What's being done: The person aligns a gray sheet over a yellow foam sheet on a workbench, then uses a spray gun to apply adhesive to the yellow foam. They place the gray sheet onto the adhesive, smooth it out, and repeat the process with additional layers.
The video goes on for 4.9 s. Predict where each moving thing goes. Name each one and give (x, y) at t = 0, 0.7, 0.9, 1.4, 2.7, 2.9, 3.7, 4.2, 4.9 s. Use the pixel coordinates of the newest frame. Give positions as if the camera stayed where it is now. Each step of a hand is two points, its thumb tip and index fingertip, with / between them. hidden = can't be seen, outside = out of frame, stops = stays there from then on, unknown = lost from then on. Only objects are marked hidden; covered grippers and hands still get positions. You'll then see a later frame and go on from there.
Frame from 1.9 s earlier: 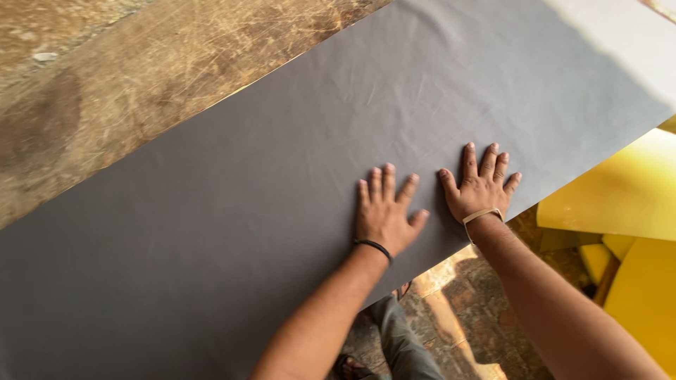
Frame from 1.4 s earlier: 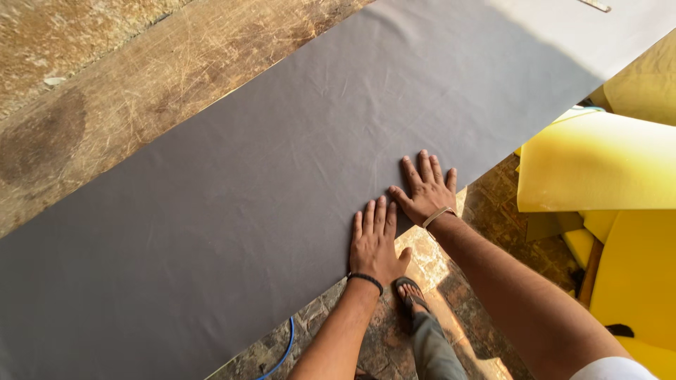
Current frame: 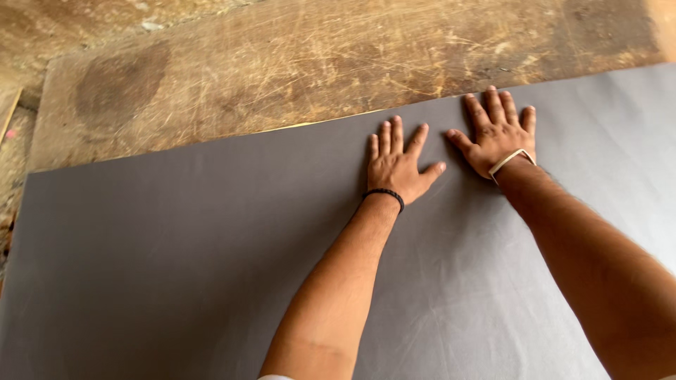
left hand: (442, 168)/(421, 125) (263, 202)/(244, 177) (241, 194)/(231, 167) (151, 200)/(137, 179) (110, 358)/(82, 342) (222, 357)/(210, 325) (343, 333)/(329, 285) (453, 248)/(452, 192) (508, 142)/(516, 100)
right hand: (452, 131)/(474, 93) (267, 218)/(275, 177) (245, 207)/(252, 165) (156, 228)/(167, 187) (160, 364)/(163, 320) (227, 363)/(233, 322) (411, 316)/(451, 279) (465, 213)/(502, 184) (521, 113)/(549, 85)

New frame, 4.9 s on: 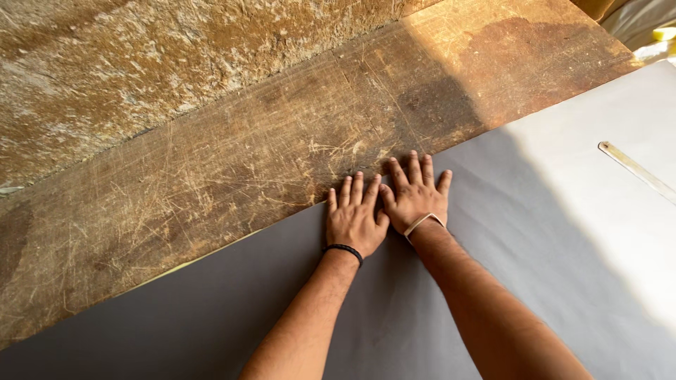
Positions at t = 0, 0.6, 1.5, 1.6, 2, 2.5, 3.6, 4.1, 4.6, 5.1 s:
gray faux leather sheet: (412, 274) (412, 274) (412, 274) (412, 274) (412, 274) (417, 286) (349, 307) (304, 305) (287, 339) (291, 310)
metal ruler: (640, 173) (640, 173) (640, 173) (640, 173) (640, 173) (628, 225) hidden hidden hidden hidden
left hand: (381, 207)/(375, 171) (450, 309)/(421, 272) outside/(386, 354) outside/(376, 350) (476, 365)/(435, 326) (652, 319)/(654, 276) outside/(432, 362) outside outside outside
right hand: (381, 183)/(395, 153) (411, 231)/(412, 196) (568, 367)/(570, 328) (582, 353)/(588, 309) (649, 287)/(650, 274) outside outside outside outside outside

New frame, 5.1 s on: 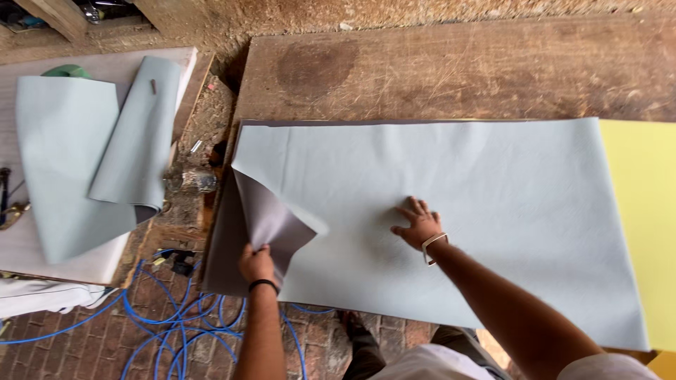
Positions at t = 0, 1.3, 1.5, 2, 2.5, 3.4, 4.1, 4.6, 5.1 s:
gray faux leather sheet: (412, 211) (471, 211) (474, 220) (572, 233) (607, 231) (521, 199) (348, 181) (341, 177) (341, 177)
long yellow foam sheet: (644, 227) outside outside (430, 161) (448, 199) (379, 172) (511, 211) (256, 162) (256, 162)
left hand: (264, 245)/(258, 241) (276, 263)/(271, 273) (286, 244)/(268, 242) (387, 253)/(383, 245) (404, 276)/(411, 270) (346, 204)/(346, 202) (209, 199)/(200, 199) (244, 223)/(217, 208) (221, 217)/(186, 203)

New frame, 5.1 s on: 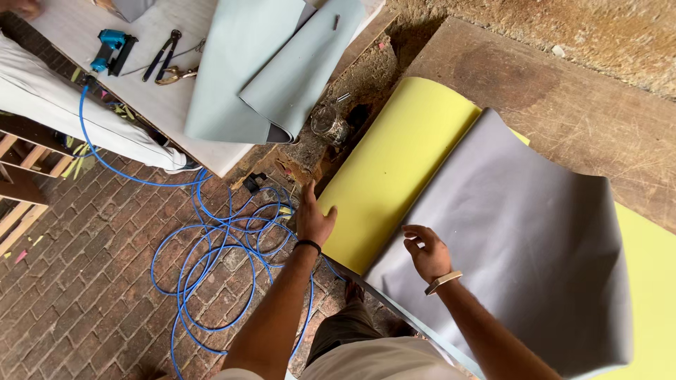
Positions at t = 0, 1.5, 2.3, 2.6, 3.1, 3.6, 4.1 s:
gray faux leather sheet: (507, 243) (507, 243) (507, 243) (465, 206) (431, 202) stops
metal spray gun with blue hose: (327, 127) (242, 104) outside outside outside outside outside
left hand: (334, 206)/(310, 177) (253, 110)/(225, 63) (606, 361)/(618, 307) (548, 284)/(580, 258) (387, 210)/(402, 201) (490, 335)/(485, 305) (531, 370)/(527, 337)
right hand: (406, 242)/(404, 228) (277, 204)/(306, 174) outside outside (639, 316)/(655, 312) outside outside

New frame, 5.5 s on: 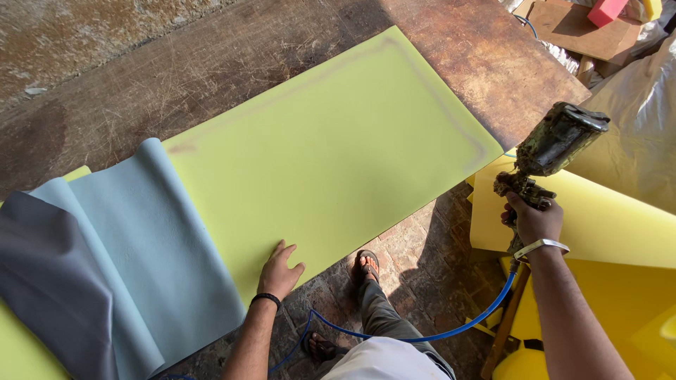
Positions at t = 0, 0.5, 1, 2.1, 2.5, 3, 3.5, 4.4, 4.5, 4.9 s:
metal spray gun with blue hose: (547, 158) (325, 304) (372, 216) (548, 135) (614, 112) outside (672, 70) (270, 361) outside outside
left hand: (302, 263)/(292, 243) (240, 312)/(226, 298) (275, 315)/(253, 296) (335, 267)/(314, 254) (356, 254)/(343, 244) (381, 235)/(371, 226) (376, 240)/(367, 232) (339, 331)/(310, 303) (297, 339)/(281, 325) outside
right hand: (510, 192)/(512, 194) (367, 291)/(370, 287) (376, 223)/(383, 202) (474, 179)/(475, 164) (532, 162)/(536, 159) (559, 127)/(558, 123) (569, 134)/(570, 127) (297, 315)/(294, 263) (271, 353)/(261, 290) outside/(180, 348)

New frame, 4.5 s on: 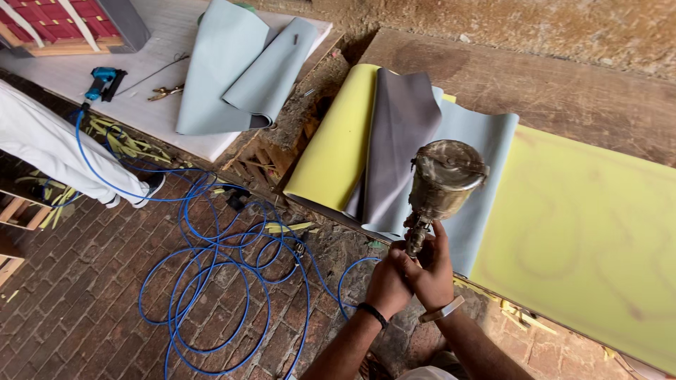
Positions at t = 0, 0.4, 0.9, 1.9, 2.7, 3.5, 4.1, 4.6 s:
gray faux leather sheet: (423, 148) (423, 148) (423, 148) (423, 148) (387, 148) (388, 158) (412, 170) (564, 198)
metal spray gun with blue hose: (440, 193) (273, 121) (255, 86) (287, 80) stops
left hand: (416, 269)/(414, 252) (296, 209)/(304, 202) (272, 158)/(275, 158) (362, 175)/(357, 162) (350, 166)/(350, 171) (345, 135)/(348, 135) (375, 189)/(387, 188) (385, 214)/(392, 198)
right hand: (400, 255)/(433, 220) (343, 219)/(351, 202) (340, 215)/(352, 200) (371, 193)/(380, 185) (361, 177)/(365, 166) (376, 184)/(391, 189) (424, 180)/(437, 166) outside

